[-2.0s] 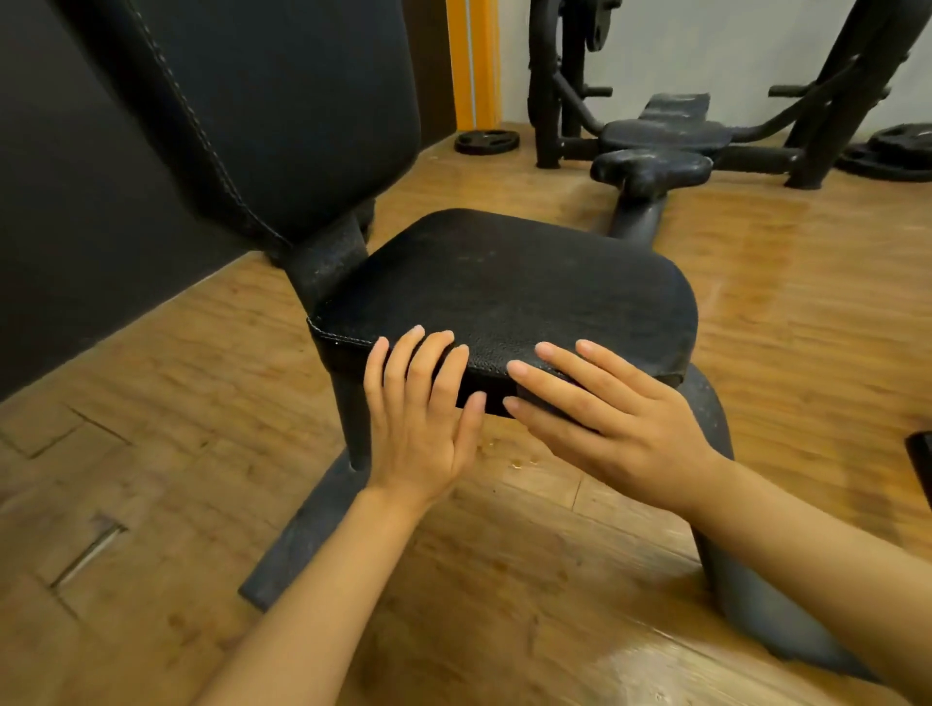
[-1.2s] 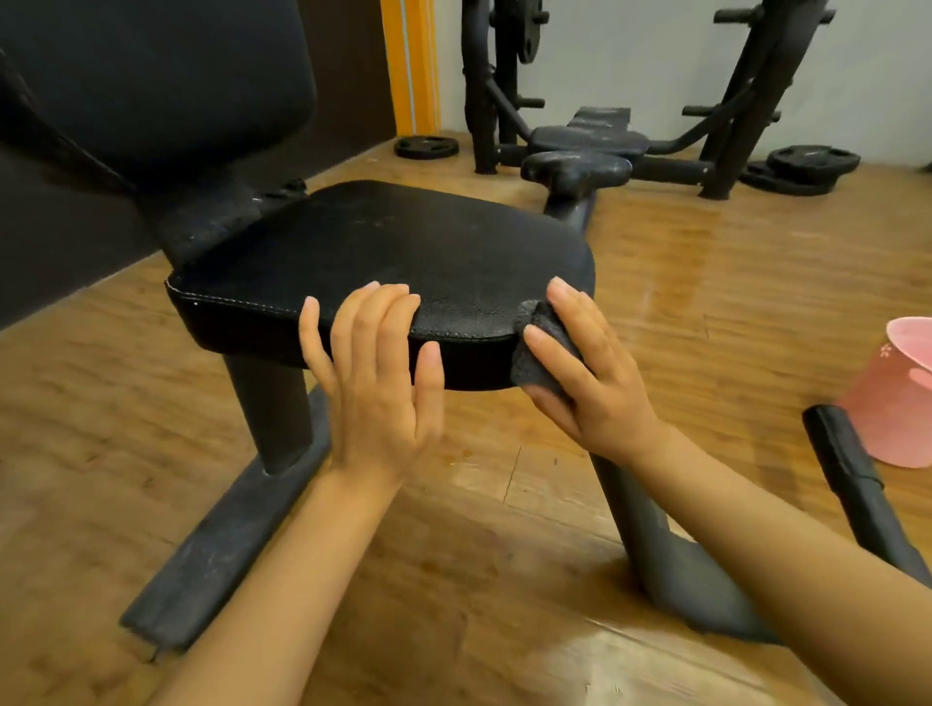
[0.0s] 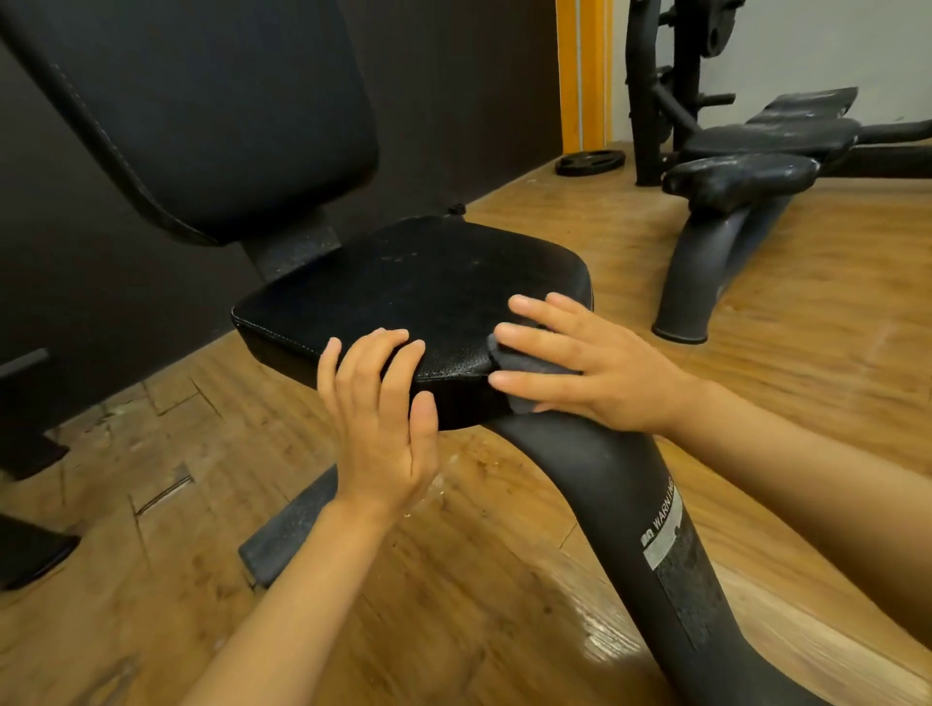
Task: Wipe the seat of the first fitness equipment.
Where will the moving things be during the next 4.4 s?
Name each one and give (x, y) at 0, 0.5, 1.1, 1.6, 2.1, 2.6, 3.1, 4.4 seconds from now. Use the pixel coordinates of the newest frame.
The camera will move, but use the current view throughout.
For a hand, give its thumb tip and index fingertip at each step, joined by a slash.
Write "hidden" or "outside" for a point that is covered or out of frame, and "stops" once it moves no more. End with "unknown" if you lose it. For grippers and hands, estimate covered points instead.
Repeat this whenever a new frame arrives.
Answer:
dark gray cleaning cloth: (521, 365) (475, 349) (480, 348) (488, 364) outside outside outside outside
left hand: (422, 374)/(416, 334) (435, 375)/(425, 327) (438, 376)/(430, 332) (434, 355)/(429, 345) (423, 25)/(418, 82) outside outside outside
right hand: (519, 372)/(487, 341) (469, 386)/(432, 358) (464, 382)/(434, 345) (475, 385)/(449, 344) outside/(543, 36) outside outside outside

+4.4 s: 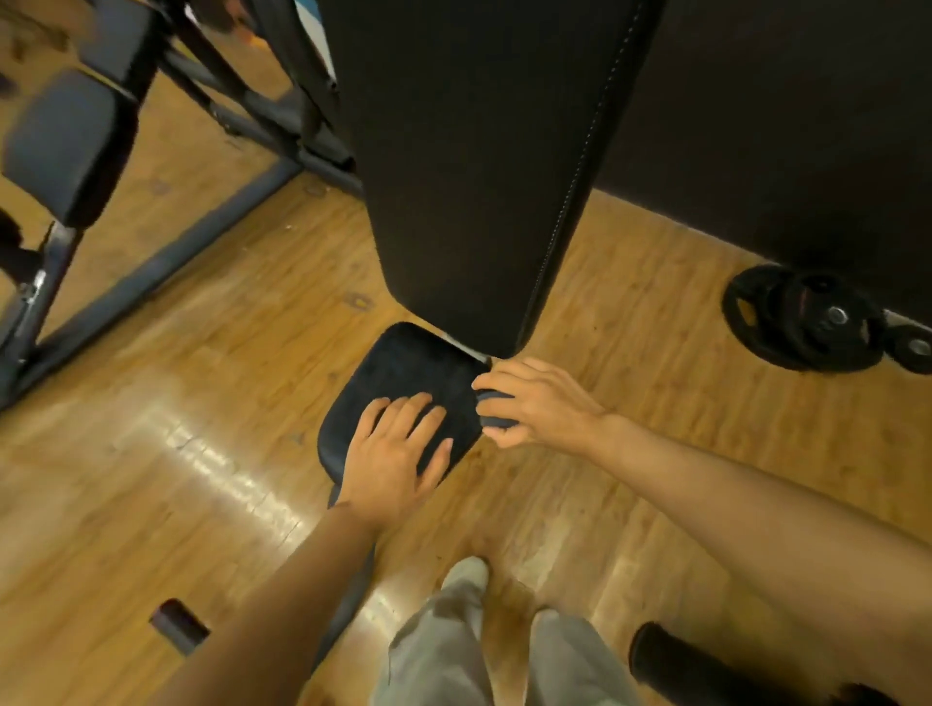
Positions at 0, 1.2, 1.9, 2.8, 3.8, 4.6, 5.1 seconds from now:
dark gray cleaning cloth: (498, 409) (397, 517) (399, 500) (407, 516) (449, 475) (457, 461) (487, 418)
left hand: (444, 437)/(435, 412) (391, 522)/(369, 494) (393, 513)/(368, 494) (387, 517)/(366, 497) (404, 505)/(387, 491) (414, 497)/(400, 485) (428, 482)/(416, 470)
right hand: (485, 417)/(485, 410) (395, 519)/(389, 514) (392, 505)/(382, 513) (400, 512)/(401, 521) (447, 466)/(452, 470) (451, 461)/(450, 446) (482, 415)/(489, 412)

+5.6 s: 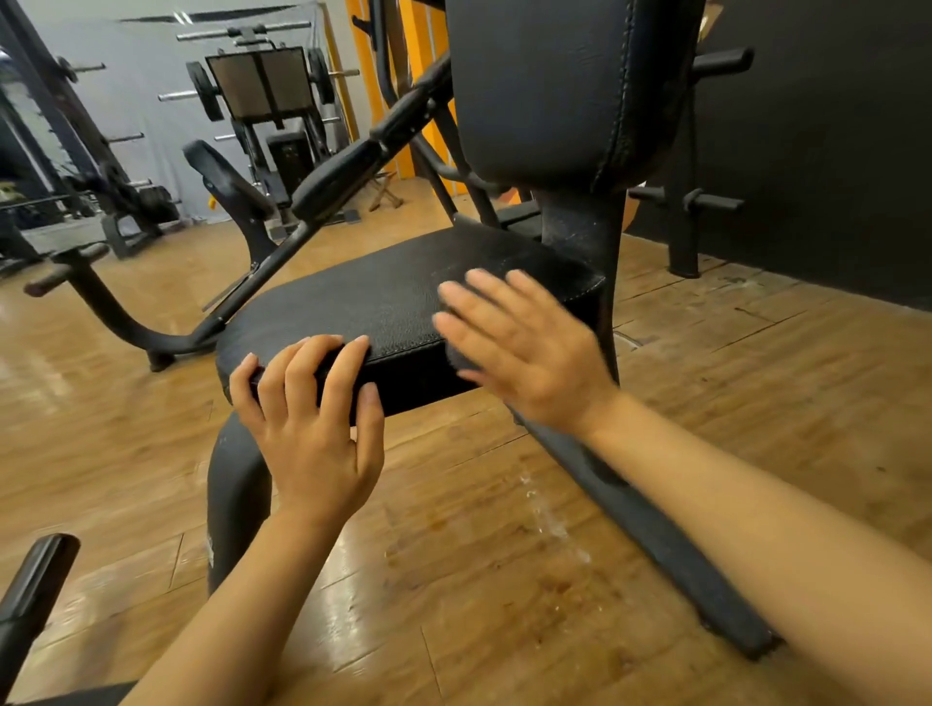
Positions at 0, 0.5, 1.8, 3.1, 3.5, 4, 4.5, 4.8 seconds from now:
dark gray cleaning cloth: (466, 349) (428, 340) (381, 382) (327, 418) (304, 415) (362, 394) (293, 409) (316, 398)
left hand: (362, 371)/(354, 336) (360, 380)/(352, 335) (274, 400)/(274, 332) (238, 407)/(248, 344) (233, 404)/(246, 344) (224, 407)/(242, 347) (235, 407)/(242, 347) (234, 407)/(246, 349)
right hand: (460, 348)/(451, 299) (393, 362)/(382, 314) (371, 373)/(360, 318) (356, 409)/(287, 375) (325, 416)/(284, 370) (352, 400)/(356, 340) (326, 416)/(264, 365) (346, 413)/(287, 355)

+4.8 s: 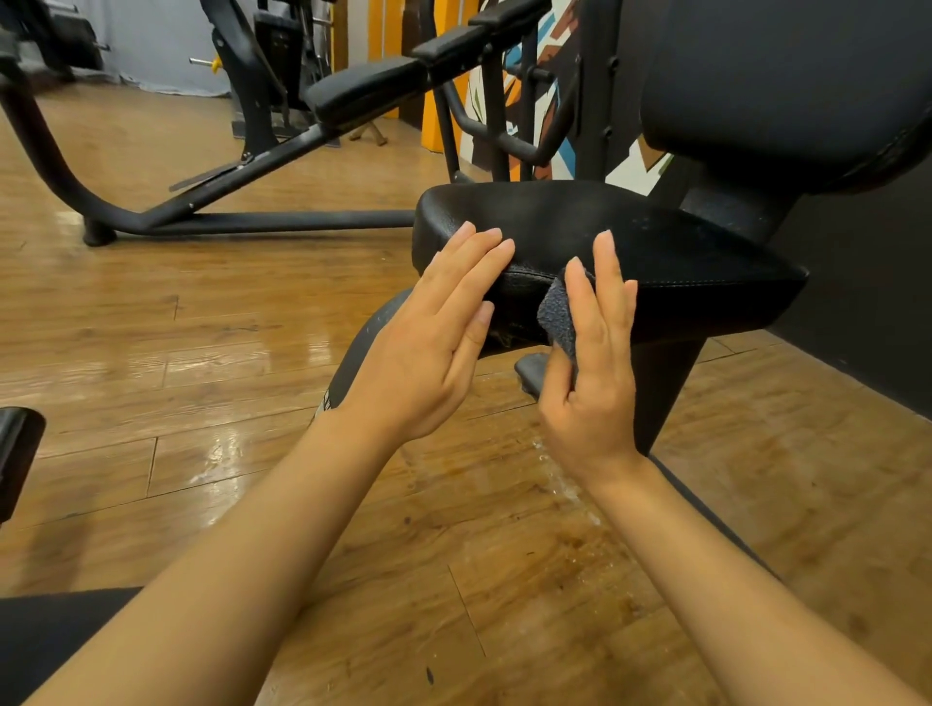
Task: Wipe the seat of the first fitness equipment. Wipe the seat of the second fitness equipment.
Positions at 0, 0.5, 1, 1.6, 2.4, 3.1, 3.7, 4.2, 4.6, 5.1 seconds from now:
dark gray cleaning cloth: (561, 313) (515, 314) (641, 315) (592, 310) (617, 224) outside hidden hidden hidden hidden
left hand: (482, 300)/(498, 241) (489, 305)/(497, 242) (555, 336)/(501, 245) (526, 322)/(501, 247) (584, 190)/(532, 181) unknown
right hand: (566, 336)/(575, 259) (533, 323)/(534, 261) (631, 329)/(661, 255) (595, 319)/(604, 252) (620, 270)/(584, 202) outside unknown

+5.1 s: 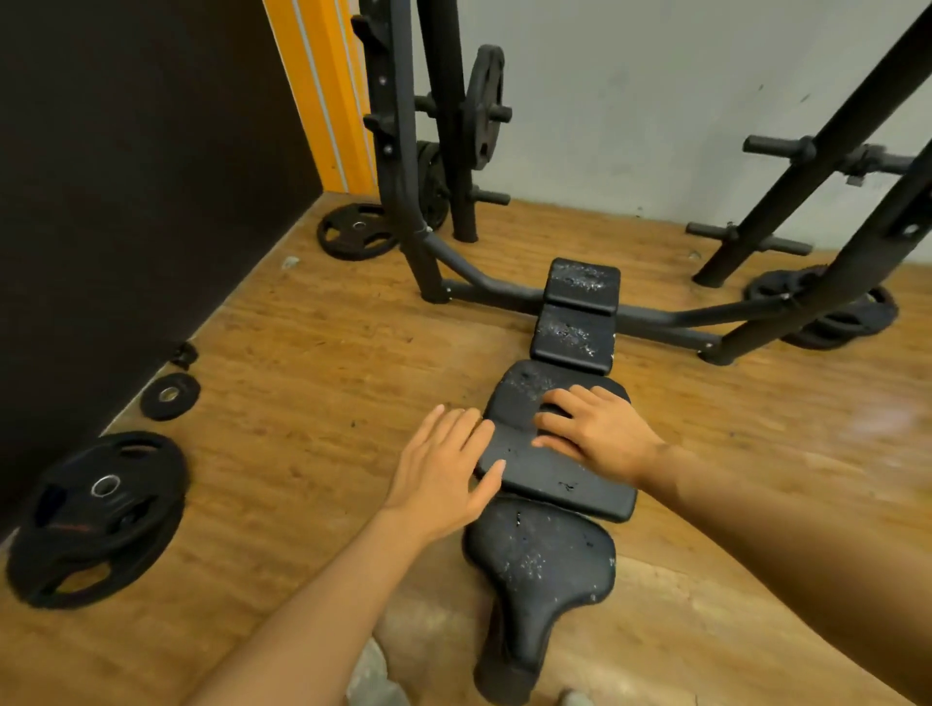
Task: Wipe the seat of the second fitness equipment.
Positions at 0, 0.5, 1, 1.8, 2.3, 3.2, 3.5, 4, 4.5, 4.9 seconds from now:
dark gray cleaning cloth: (552, 419) (465, 344) (506, 261) (550, 217) (576, 237) (568, 260) (564, 264) (562, 267) (565, 266) (614, 266)
left hand: (496, 457)/(482, 424) (409, 369)/(411, 349) (459, 271)/(461, 261) (514, 213)/(518, 211) (553, 237)/(555, 236) (555, 264)/(563, 258) (555, 262)/(563, 258) (558, 261)/(566, 258) stops
right hand: (535, 433)/(540, 421) (443, 346)/(460, 343) (490, 260)/(502, 263) (539, 210)/(548, 219) (570, 228)/(573, 239) (565, 260)/(569, 258) (562, 264)/(568, 261) (559, 270)/(567, 265) (562, 267)/(572, 266) (611, 266)/(622, 265)

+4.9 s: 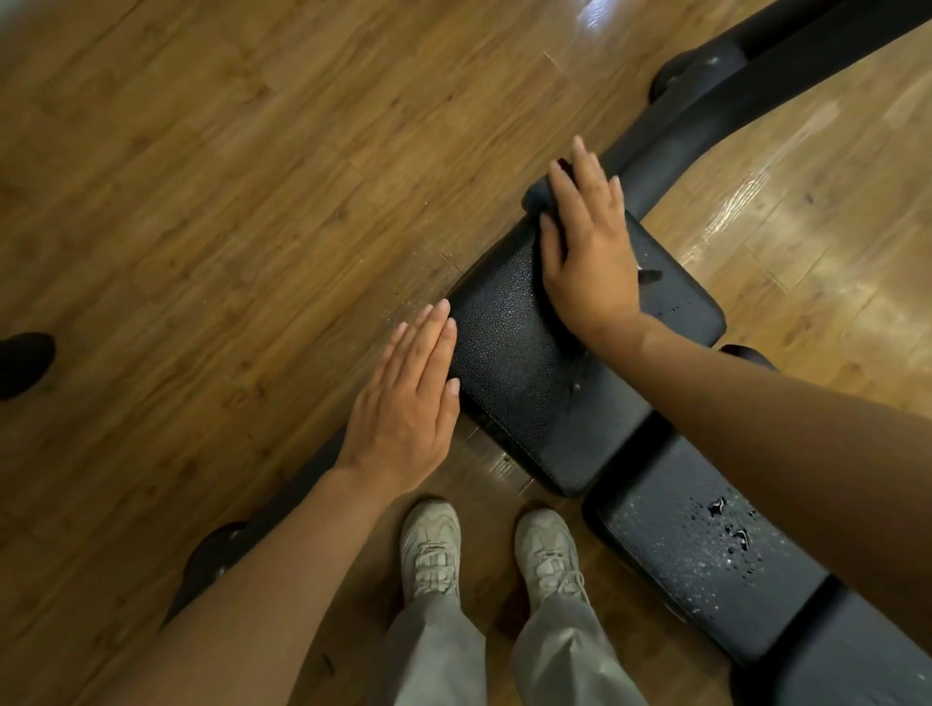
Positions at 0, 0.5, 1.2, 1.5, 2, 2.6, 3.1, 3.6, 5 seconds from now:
dark gray cleaning cloth: (548, 194) (560, 188) (571, 207) (529, 353) (613, 262) (650, 252) (662, 273) (574, 404) (542, 447)
left hand: (449, 368)/(443, 314) (463, 352)/(464, 306) (478, 357)/(471, 303) (483, 362)/(473, 307) (488, 368)/(484, 314) (508, 374)/(496, 317) (510, 372)/(500, 313) (508, 376)/(502, 314) (468, 373)/(486, 322)
right hand: (552, 209)/(558, 166) (559, 206)/(558, 167) (578, 221)/(576, 178) (537, 367)/(519, 324) (615, 286)/(622, 236) (656, 274)/(667, 226) (672, 287)/(679, 239) (580, 433)/(559, 389) (556, 468)/(528, 434)

